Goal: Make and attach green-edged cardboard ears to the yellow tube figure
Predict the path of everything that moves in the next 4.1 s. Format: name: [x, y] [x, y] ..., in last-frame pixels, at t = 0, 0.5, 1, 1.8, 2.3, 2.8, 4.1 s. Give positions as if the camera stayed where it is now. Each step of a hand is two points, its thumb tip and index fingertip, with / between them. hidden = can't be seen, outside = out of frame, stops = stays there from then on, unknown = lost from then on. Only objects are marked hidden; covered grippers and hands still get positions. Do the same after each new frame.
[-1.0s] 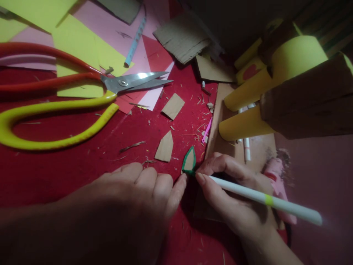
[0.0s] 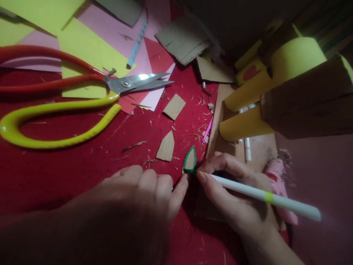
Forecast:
white marker with green tip: [254, 193] [254, 193] [253, 192] [263, 186] [277, 187] [258, 196] [256, 197]
left hand: [147, 205]/[165, 182] [147, 208]/[165, 182] [153, 202]/[168, 181] [163, 200]/[181, 184] [154, 170]/[184, 156] [169, 142]/[180, 159] [168, 146]/[175, 155]
right hand: [195, 172]/[200, 184] [194, 174]/[199, 185] [194, 175]/[199, 187] [201, 166]/[207, 178] [214, 165]/[226, 180] [199, 172]/[204, 185] [196, 175]/[203, 187]

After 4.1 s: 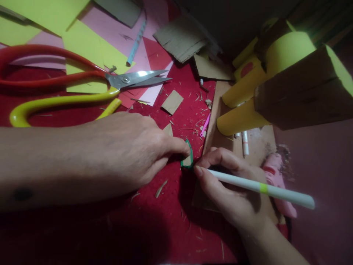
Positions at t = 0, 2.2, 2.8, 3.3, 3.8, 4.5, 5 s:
white marker with green tip: [250, 185] [250, 183] [262, 179] [253, 180] [248, 177] [247, 179] [254, 179]
left hand: [166, 141]/[173, 150] [167, 152]/[181, 161] unknown
right hand: [193, 166]/[199, 177] [194, 164]/[198, 173] [201, 161]/[211, 172] [198, 159]/[202, 169] [195, 156]/[196, 164] [195, 160]/[197, 168] [198, 161]/[203, 173]

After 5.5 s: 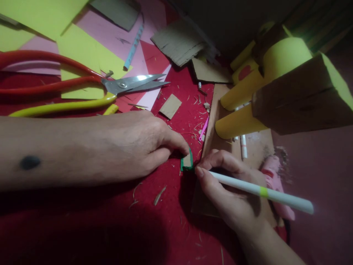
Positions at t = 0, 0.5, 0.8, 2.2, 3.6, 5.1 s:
white marker with green tip: [250, 187] [257, 183] [259, 181] [261, 179] [252, 175] [243, 175]
white marker cap: hidden hidden hidden [162, 183] [168, 181] [169, 181]
left hand: [165, 140]/[191, 159] [169, 148]/[186, 152] [173, 158]/[183, 149] [157, 194]/[189, 171] [165, 190]/[182, 169] [170, 196]/[184, 169]
right hand: [195, 169]/[200, 180] [198, 167]/[208, 180] [200, 166]/[210, 180] [202, 157]/[208, 168] [196, 157]/[200, 170] [194, 154]/[195, 161]

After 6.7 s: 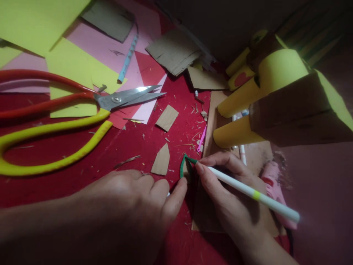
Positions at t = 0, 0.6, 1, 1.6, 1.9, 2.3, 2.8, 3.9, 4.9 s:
white marker with green tip: [244, 189] [248, 187] [245, 189] [253, 192] [248, 190] [254, 193] [249, 191] [258, 193] [256, 195]
left hand: [138, 206]/[167, 184] [136, 205]/[168, 184] [135, 206]/[168, 182] [168, 209]/[184, 180] [169, 205]/[183, 179] [167, 208]/[184, 181] [165, 204]/[184, 180] unknown
right hand: [196, 164]/[199, 172] [200, 163]/[205, 165] [196, 161]/[203, 165] [204, 167]/[210, 167] [199, 164]/[205, 167] [202, 168]/[205, 176] [202, 165]/[203, 174] [206, 167]/[214, 174] [203, 170]/[207, 180]

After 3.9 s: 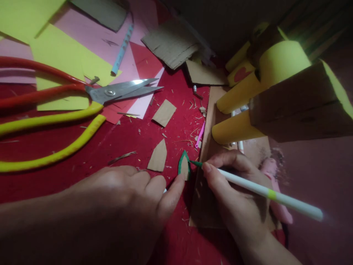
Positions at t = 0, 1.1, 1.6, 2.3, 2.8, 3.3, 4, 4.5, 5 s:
white marker with green tip: [256, 188] [255, 191] [253, 189] [261, 191] [256, 192] [254, 189] [266, 188] [269, 185] [264, 186]
right hand: [204, 163]/[212, 170] [201, 166]/[205, 176] [201, 165]/[205, 174] [202, 168]/[208, 179] [200, 168]/[205, 180] [199, 164]/[202, 176] [206, 159]/[217, 169] [210, 162]/[219, 172] [210, 160]/[216, 166]

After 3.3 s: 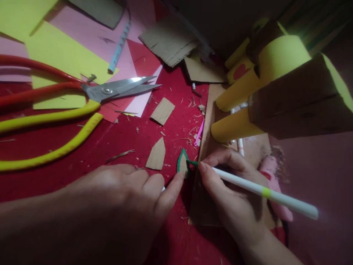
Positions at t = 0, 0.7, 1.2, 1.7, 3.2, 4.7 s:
white marker with green tip: [253, 187] [264, 185] [268, 182] [263, 184] [235, 175] [223, 182]
right hand: [198, 163]/[201, 174] [204, 158]/[215, 167] [208, 160]/[218, 170] [208, 158]/[215, 164] [200, 157]/[201, 160] [180, 152]/[183, 165]

